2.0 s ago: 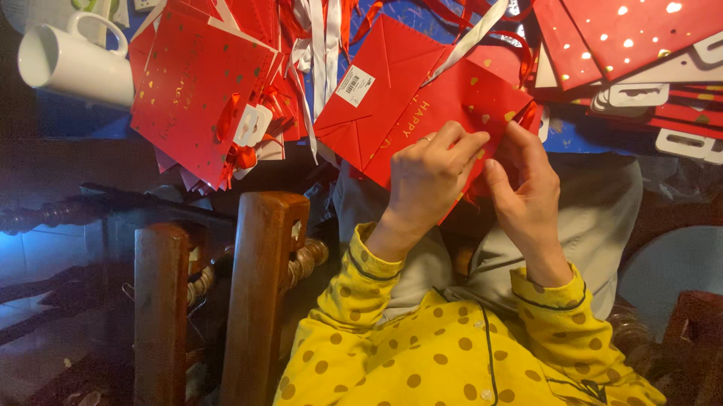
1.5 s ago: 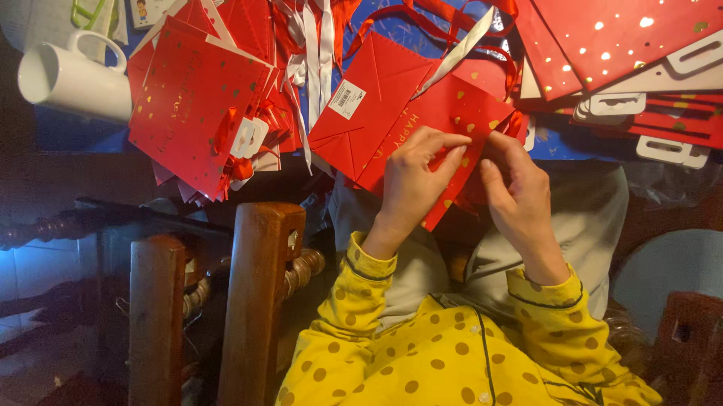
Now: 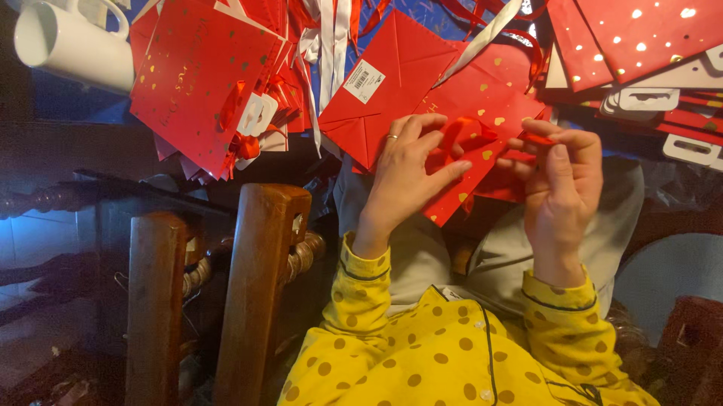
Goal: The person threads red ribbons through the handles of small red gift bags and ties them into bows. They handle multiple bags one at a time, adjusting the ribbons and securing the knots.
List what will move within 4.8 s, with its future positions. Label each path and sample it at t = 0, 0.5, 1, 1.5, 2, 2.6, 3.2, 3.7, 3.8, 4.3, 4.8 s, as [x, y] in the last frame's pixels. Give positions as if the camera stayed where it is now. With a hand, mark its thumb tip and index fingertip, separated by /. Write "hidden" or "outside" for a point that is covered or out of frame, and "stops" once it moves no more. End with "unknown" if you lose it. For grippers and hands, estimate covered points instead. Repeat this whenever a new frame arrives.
red gift bag with gold hearts: [429, 113] [433, 115] [431, 114] [430, 113] [431, 112] [434, 111] [436, 78] [442, 58] [408, 50] [210, 97] [210, 97]
red satin ribbon: [480, 135] [478, 140] [536, 148] [556, 149] [586, 141] [568, 147] [460, 110] [348, 109] [329, 109] [247, 109] [247, 109]
left hand: [461, 162]/[447, 140] [432, 115]/[426, 85] [489, 199]/[449, 94] [484, 193]/[460, 137] [462, 159]/[458, 146] [469, 169]/[458, 152] [441, 145]/[429, 139] [517, 199]/[514, 183] [500, 212]/[492, 183] [356, 120]/[335, 101] [463, 145]/[456, 124]
right hand: [563, 148]/[558, 140] [591, 146]/[582, 148] [662, 148]/[649, 141] outside outside/[698, 167] [683, 175]/[658, 180] [494, 158]/[489, 141] [546, 154]/[565, 123] [534, 147]/[542, 102] [369, 86]/[360, 50] [521, 64]/[534, 54]

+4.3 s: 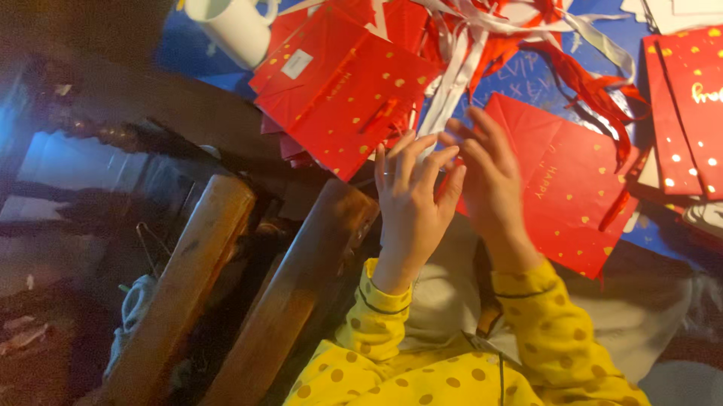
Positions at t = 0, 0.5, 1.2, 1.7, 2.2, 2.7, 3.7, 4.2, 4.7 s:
red Valentine's gift bag with white hang tab: [695, 107] [695, 107] [695, 107] outside outside [679, 180] [654, 179] [651, 184] [645, 180]
red satin ribbon: hidden [612, 141] [545, 180] [629, 250] [598, 292] [572, 292] [539, 275] [545, 259] [559, 226]
left hand: [465, 169]/[455, 148] [534, 220]/[534, 199] [628, 242]/[631, 232] outside [653, 156]/[670, 140] [572, 255]/[575, 229] [560, 226]/[565, 206] [552, 203]/[548, 199] [545, 193]/[541, 189]
right hand: [472, 143]/[471, 110] [604, 166]/[619, 162] [637, 242]/[644, 233] [722, 290]/[717, 279] [705, 285]/[691, 258] [632, 268]/[642, 249] [572, 238]/[584, 239] [575, 245]/[591, 235] [564, 258]/[578, 264]

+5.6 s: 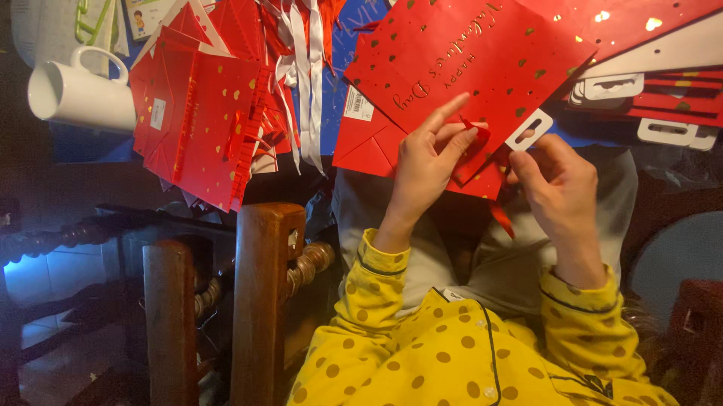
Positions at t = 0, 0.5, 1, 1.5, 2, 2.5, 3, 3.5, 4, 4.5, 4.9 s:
red Valentine's gift bag with white hang tab: [469, 73] [463, 94] [458, 97] [460, 97] [459, 106] [448, 111] [452, 113] [449, 111] [441, 108] stops
red satin ribbon: [480, 152] [470, 174] [482, 185] [489, 150] [486, 158] [470, 169] [537, 141] [509, 146] [494, 155] [563, 145] [573, 141]
left hand: [473, 130]/[468, 92] [452, 169]/[459, 158] [448, 232]/[467, 224] [500, 141]/[505, 133] [509, 132]/[502, 136] [496, 140]/[491, 145] [472, 138]/[485, 106] [464, 157]/[466, 132] [459, 132]/[459, 111] [465, 131]/[464, 111] [469, 131]/[468, 112]
right hand: [515, 153]/[516, 139] [519, 155]/[518, 157] [511, 155]/[513, 153] [511, 161]/[514, 142] [504, 176]/[537, 121] [513, 144]/[512, 138] [647, 139]/[638, 138] [542, 146]/[545, 127] [539, 136]/[536, 140] [708, 162]/[683, 155] outside/[695, 161]

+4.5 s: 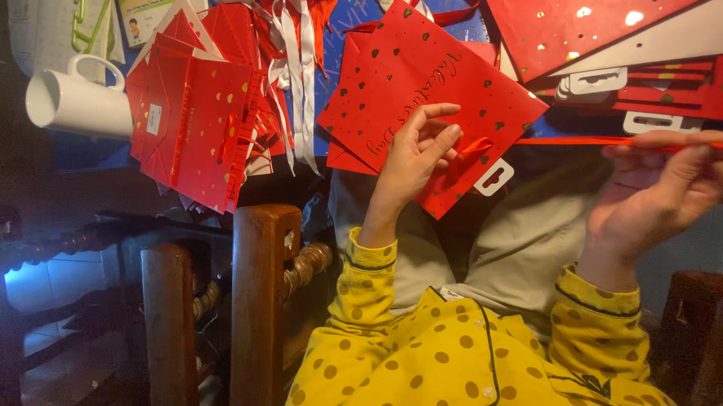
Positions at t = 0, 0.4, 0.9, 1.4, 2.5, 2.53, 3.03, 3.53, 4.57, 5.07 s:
red Valentine's gift bag with white hang tab: [433, 107] [431, 105] [431, 99] [422, 88] [446, 118] [450, 118] [393, 111] [382, 106] [380, 107] [382, 114]
red satin ribbon: [554, 141] [564, 137] [506, 134] hidden [497, 168] [510, 164] hidden hidden hidden hidden
red satin ribbon: hidden hidden hidden hidden [399, 16] [399, 16] [399, 16] [386, 12] [403, 8] [573, 124]
left hand: [456, 129]/[455, 110] [460, 129]/[459, 110] [463, 192]/[461, 141] [440, 159]/[439, 133] [454, 218]/[447, 203] [448, 222]/[441, 213] [438, 131]/[436, 122] [468, 150]/[437, 116] [465, 147]/[436, 130] [449, 164]/[432, 136]
right hand: [695, 153]/[671, 148] [715, 161]/[683, 153] [594, 139]/[574, 144] [488, 156]/[480, 154] [511, 149]/[511, 134] [520, 150]/[520, 134] [481, 160]/[470, 140] [453, 6]/outside outside [699, 263]/[683, 246]

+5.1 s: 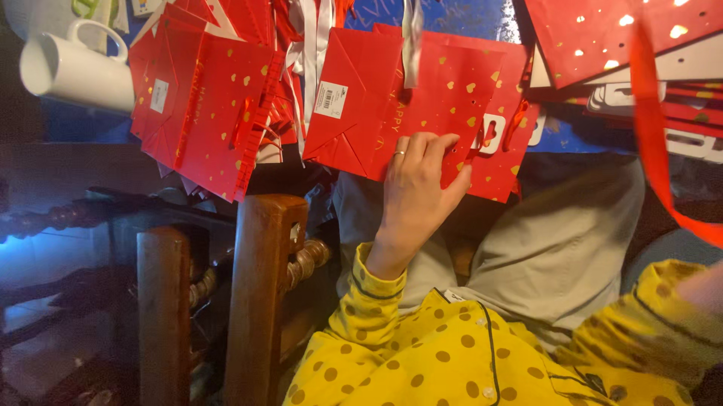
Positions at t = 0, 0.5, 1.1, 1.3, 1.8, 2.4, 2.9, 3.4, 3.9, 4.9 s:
red Valentine's gift bag with white hang tab: [401, 111] [417, 109] [419, 111] stops
red satin ribbon: [653, 147] [476, 171] [469, 163] [461, 151] [449, 139] [434, 155] [352, 207] [477, 139] [486, 131] [446, 98]
left hand: [466, 167]/[452, 137] [459, 163]/[450, 131] [457, 160]/[456, 142] [438, 141]/[439, 135] [437, 140]/[441, 128] [388, 146]/[375, 152] [235, 225]/[192, 226] [463, 113]/[463, 94] [479, 114]/[483, 100] [407, 90]/[401, 68]
right hand: outside/[720, 276] [480, 158]/[486, 156] [472, 162]/[478, 154] [474, 162]/[479, 152] [487, 151]/[486, 152] [480, 155]/[488, 150] [480, 157]/[490, 138] [482, 157]/[508, 100] [486, 158]/[502, 97] [505, 103]/[504, 96]

